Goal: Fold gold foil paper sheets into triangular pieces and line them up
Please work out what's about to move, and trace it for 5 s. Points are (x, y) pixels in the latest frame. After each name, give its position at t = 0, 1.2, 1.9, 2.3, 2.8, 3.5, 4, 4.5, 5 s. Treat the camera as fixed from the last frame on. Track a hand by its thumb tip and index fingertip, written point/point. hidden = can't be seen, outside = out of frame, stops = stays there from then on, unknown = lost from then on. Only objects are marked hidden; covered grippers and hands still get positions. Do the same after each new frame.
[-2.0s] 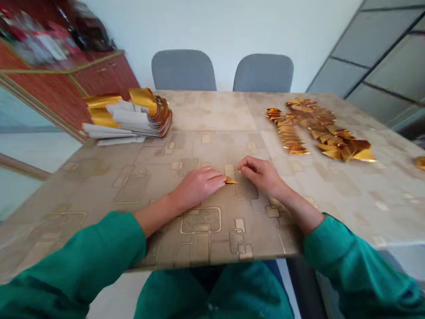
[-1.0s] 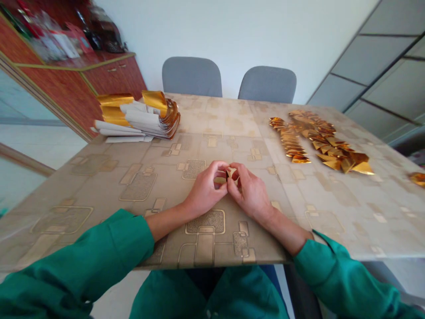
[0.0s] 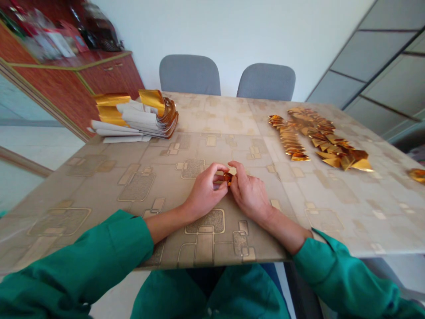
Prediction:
left hand: (226, 183)/(229, 174) (225, 182)/(228, 180) (222, 182)/(223, 181) (222, 183)/(223, 182) (223, 184)/(226, 181) (221, 184)/(229, 184) (221, 193)/(227, 171) (227, 189)/(233, 178) (227, 186)/(230, 176)
right hand: (233, 179)/(229, 166) (232, 183)/(229, 173) (235, 183)/(230, 174) (233, 182)/(228, 180) (235, 182)/(229, 180) (234, 184)/(229, 182) (239, 180)/(234, 178) (233, 183)/(229, 180) (236, 181)/(231, 176)

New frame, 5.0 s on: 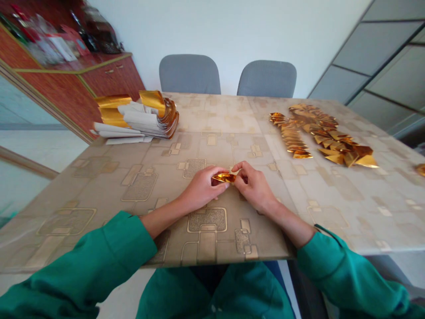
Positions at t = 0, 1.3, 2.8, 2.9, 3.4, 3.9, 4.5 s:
small folded gold foil piece: (225, 177) (275, 166) (308, 158) (303, 159) stops
thick bundle of gold and white sheets: (150, 114) (150, 114) (150, 114) (150, 114) (153, 114) (155, 114) (161, 106)
left hand: (229, 184)/(231, 175) (226, 181)/(231, 171) (225, 183)/(232, 180) (224, 183)/(232, 180) (167, 111)/(174, 113) (161, 128)/(159, 116) (173, 128)/(176, 117)
right hand: (237, 179)/(233, 175) (286, 164)/(285, 164) (309, 159)/(309, 158) (308, 160)/(308, 156) (284, 159)/(280, 150) (268, 160)/(262, 152) (268, 160)/(262, 152)

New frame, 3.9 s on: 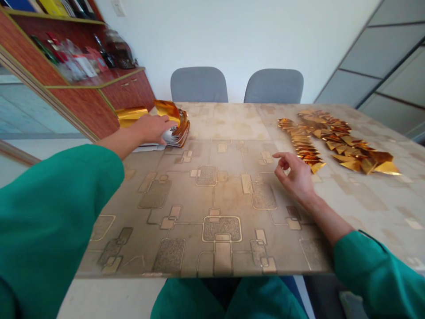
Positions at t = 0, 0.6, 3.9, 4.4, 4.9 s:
thick bundle of gold and white sheets: (169, 124) (174, 116) (177, 119) (184, 117) (191, 119)
curled stack of gold and white sheets: (131, 122) (131, 122) hidden (151, 136) (151, 136)
left hand: (173, 137)/(171, 125) (184, 136)/(186, 125) unknown
right hand: (280, 167)/(273, 159) (280, 167)/(273, 159) (278, 167)/(270, 164) (275, 170)/(267, 167) (273, 172)/(264, 169)

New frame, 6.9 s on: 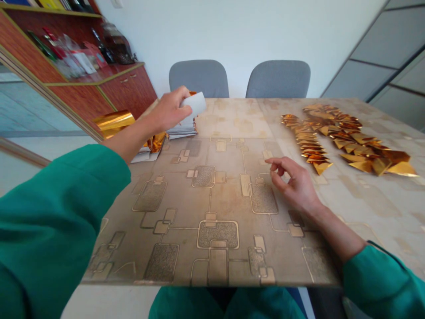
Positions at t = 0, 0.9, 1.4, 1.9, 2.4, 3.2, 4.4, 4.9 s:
gold foil sheet with white back: (193, 106) (251, 193) (251, 198) (253, 202) (246, 194) stops
left hand: (191, 113)/(191, 106) (247, 212)/(251, 191) (245, 213)/(246, 215) (240, 206)/(250, 192) (258, 248)/(259, 209) (258, 246)/(260, 211) (257, 248)/(255, 211) (255, 247)/(255, 211)
right hand: (273, 173)/(265, 163) (254, 191)/(247, 188) (262, 192)/(254, 201) (254, 193)/(254, 197) (249, 193)/(252, 196) (247, 192)/(251, 196) (247, 187)/(247, 188) (255, 198)/(255, 197)

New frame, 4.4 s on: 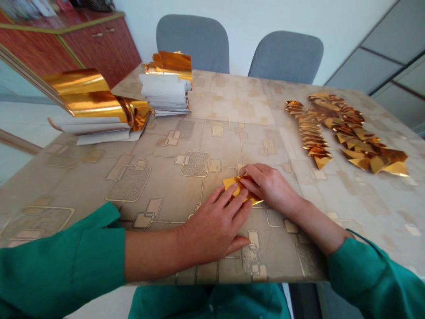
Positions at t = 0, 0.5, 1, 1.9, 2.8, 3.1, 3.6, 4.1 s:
left hand: (250, 242)/(250, 204) (248, 242)/(250, 204) (220, 245)/(236, 212) (241, 219)/(243, 214) (238, 204)/(233, 202) (232, 192)/(235, 186) (234, 186)/(239, 176) (245, 231)/(243, 195)
right hand: (243, 178)/(244, 179) (252, 191)/(252, 189) (257, 188)/(252, 187) (262, 192)/(256, 194) (254, 197)/(252, 201) (254, 189)/(250, 191) (248, 180)/(251, 186) (249, 181)/(253, 186)

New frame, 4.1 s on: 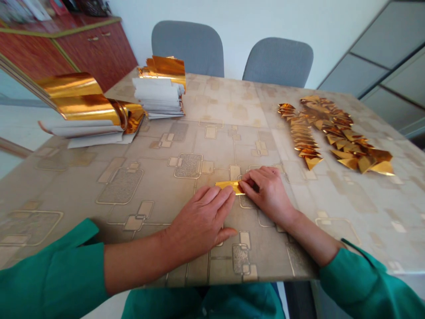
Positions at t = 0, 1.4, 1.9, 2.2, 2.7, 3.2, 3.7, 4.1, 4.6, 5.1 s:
left hand: (237, 231)/(235, 195) (230, 233)/(233, 195) (217, 234)/(222, 199) (219, 236)/(223, 199) (218, 230)/(222, 199) (224, 197)/(227, 183) (228, 195)/(230, 184) (229, 196)/(233, 185) (229, 197)/(225, 194) (234, 200)/(233, 197)
right hand: (241, 182)/(245, 187) (245, 203)/(240, 199) (249, 202)/(244, 199) (253, 193)/(251, 194) (239, 183)/(239, 183) (241, 181)/(241, 183) (242, 186)/(245, 189) (237, 191)/(242, 190) (245, 194)/(247, 199) (242, 198)/(243, 198)

